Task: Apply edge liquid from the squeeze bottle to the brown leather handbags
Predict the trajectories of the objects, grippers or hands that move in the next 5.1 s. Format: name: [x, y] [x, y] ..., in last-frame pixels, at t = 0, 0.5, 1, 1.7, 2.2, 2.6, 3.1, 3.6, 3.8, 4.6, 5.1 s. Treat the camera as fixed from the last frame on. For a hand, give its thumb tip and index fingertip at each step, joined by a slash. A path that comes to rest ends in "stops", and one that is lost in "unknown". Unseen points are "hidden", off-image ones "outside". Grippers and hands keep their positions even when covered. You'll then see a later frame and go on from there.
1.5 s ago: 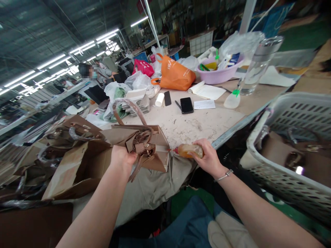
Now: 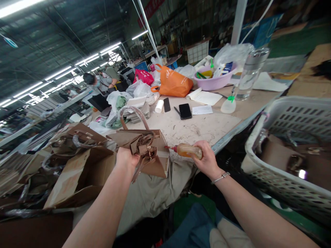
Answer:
amber squeeze bottle with red nozzle: [188, 150] [188, 152] [189, 150] [189, 150] [191, 142] [191, 145] [191, 145] [192, 140] [194, 141] [190, 140] [189, 140]
right hand: [191, 152]/[193, 148] [188, 152]/[193, 146] [190, 150]/[195, 145] [189, 149]/[195, 143] [192, 142]/[198, 137] [191, 144]/[197, 138] [191, 143]/[197, 137] [194, 139]/[201, 134] [195, 141]/[202, 135] [191, 139]/[197, 134] [189, 140]/[195, 135]

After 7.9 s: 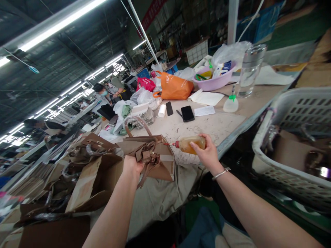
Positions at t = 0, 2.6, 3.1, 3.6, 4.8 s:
brown leather handbag: [148, 156] hidden hidden [137, 190] [136, 206]
amber squeeze bottle with red nozzle: [191, 144] hidden hidden [187, 151] [187, 151]

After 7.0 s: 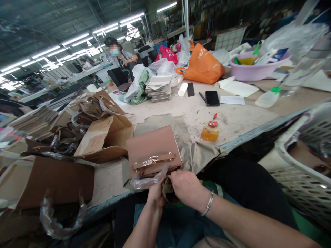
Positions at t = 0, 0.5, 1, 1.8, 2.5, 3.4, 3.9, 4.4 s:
brown leather handbag: [154, 157] [144, 154] [147, 153] stops
amber squeeze bottle with red nozzle: [210, 131] [210, 131] [208, 132] [220, 141] [207, 160] [206, 161] [205, 161] [209, 154]
right hand: [170, 178]/[171, 180] [215, 147]/[220, 142] [206, 140]/[207, 129] [221, 147]/[230, 134] [209, 158]/[212, 150] [207, 157]/[210, 151] [206, 157]/[209, 152] [210, 150]/[213, 146]

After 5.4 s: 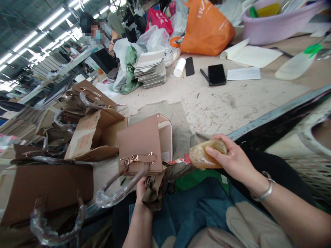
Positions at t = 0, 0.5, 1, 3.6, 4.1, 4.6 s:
brown leather handbag: [143, 151] [144, 151] hidden hidden [147, 152] [142, 162]
amber squeeze bottle with red nozzle: [206, 154] [207, 154] [209, 154] [205, 141] [204, 138] [204, 146]
right hand: [207, 148]/[210, 144] [207, 148]/[211, 143] [209, 147]/[212, 143] [207, 138]/[211, 132] [206, 136]/[210, 131] [206, 143]/[209, 137]

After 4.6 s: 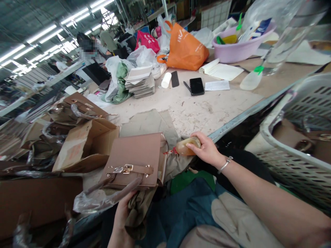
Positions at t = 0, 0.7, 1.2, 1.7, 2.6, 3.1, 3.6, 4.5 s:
brown leather handbag: [133, 167] [132, 172] [132, 173] [130, 174] [122, 173] [132, 152] [132, 150] [132, 148]
amber squeeze bottle with red nozzle: [187, 147] [187, 146] [187, 148] [187, 151] [184, 158] [184, 159] [184, 157] [185, 154]
left hand: [138, 189]/[140, 184] [134, 202]/[136, 196] [133, 204]/[132, 198] [131, 204]/[133, 198] [116, 198]/[120, 195] [123, 152]/[128, 154] unknown
right hand: [188, 144]/[190, 139] [188, 144]/[190, 138] [188, 145]/[190, 140] [186, 147]/[188, 142] [184, 157]/[186, 152] [185, 161]/[185, 155] [190, 161]/[186, 156] [187, 155]/[187, 149]

